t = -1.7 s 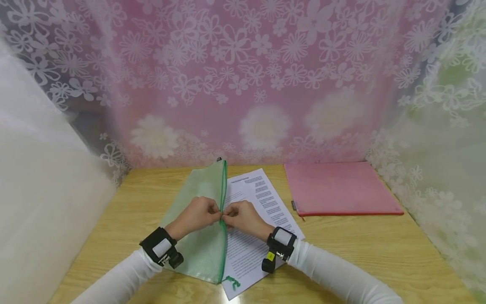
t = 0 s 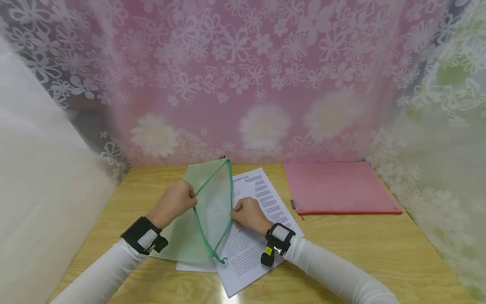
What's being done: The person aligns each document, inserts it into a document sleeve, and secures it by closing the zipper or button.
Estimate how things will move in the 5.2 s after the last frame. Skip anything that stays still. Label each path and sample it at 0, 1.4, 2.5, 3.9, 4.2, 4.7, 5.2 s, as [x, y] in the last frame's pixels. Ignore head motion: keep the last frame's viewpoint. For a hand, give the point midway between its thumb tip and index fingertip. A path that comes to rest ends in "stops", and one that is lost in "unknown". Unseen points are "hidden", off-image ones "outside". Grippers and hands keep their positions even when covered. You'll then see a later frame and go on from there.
green mesh zipper pouch: [193, 216] [189, 205] [183, 210] stops
left hand: [192, 199] [186, 186] [184, 194] stops
right hand: [235, 215] [228, 209] [255, 208] [270, 211] [263, 205] [260, 209] [261, 209]

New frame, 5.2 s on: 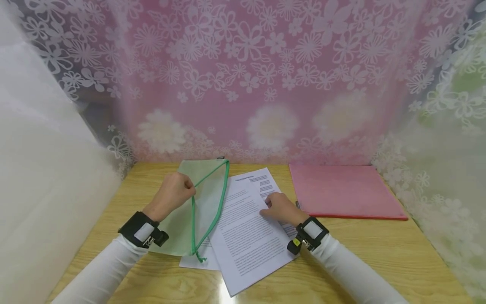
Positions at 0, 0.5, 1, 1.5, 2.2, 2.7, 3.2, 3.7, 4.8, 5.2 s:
white multi-page printed document: [246, 231] [245, 232] [243, 233] [243, 233] [243, 233] [244, 232] [253, 227] [271, 220] [291, 201] [295, 201]
right hand: [266, 209] [268, 214] [269, 214] [269, 213] [270, 214] [271, 215] [281, 210] [299, 204] [324, 196] [328, 196]

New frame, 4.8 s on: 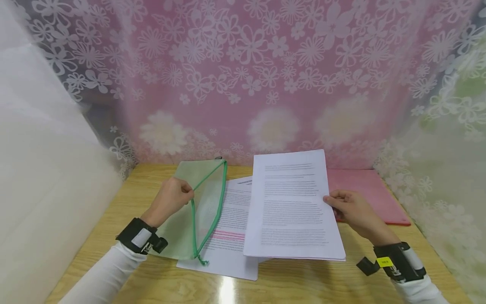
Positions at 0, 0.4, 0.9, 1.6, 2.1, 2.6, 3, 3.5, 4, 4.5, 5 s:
green mesh zipper pouch: [188, 210] [187, 210] [188, 210] [188, 211] [190, 211] [192, 213] [194, 215] [198, 219] [200, 221] stops
white multi-page printed document: [292, 204] [296, 204] [294, 203] [293, 204] [287, 205] [282, 208] [278, 211] [277, 215] [273, 212] [269, 213] [269, 210]
left hand: [195, 195] [195, 194] [196, 194] [194, 194] [198, 196] [201, 196] [203, 198] [209, 201] [214, 203] [219, 205] [220, 206]
right hand: [326, 200] [329, 199] [327, 197] [326, 197] [321, 199] [316, 200] [311, 202] [311, 206] [308, 206] [304, 206] [304, 203]

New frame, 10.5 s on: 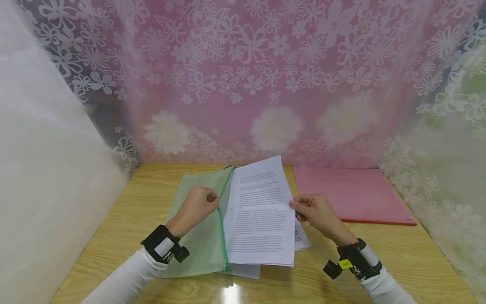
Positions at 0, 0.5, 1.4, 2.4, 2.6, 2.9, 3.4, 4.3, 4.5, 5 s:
green mesh zipper pouch: [197, 224] [198, 226] [197, 226] [210, 224] stops
white multi-page printed document: [257, 212] [259, 215] [257, 212] [251, 216] [250, 215] [249, 215] [247, 215] [245, 216] stops
left hand: [222, 200] [224, 203] [223, 201] [233, 206] stops
right hand: [292, 204] [292, 208] [291, 209] [283, 206] [283, 205] [282, 205] [279, 204] [276, 206] stops

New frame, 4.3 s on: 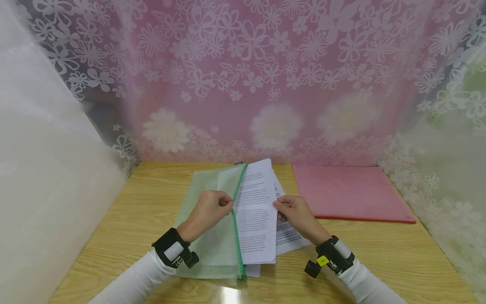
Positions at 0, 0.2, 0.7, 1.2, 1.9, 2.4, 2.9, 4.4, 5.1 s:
right hand: [276, 204] [275, 204] [273, 204] [273, 204] [272, 204] [272, 202] [272, 202] [267, 207] [263, 209]

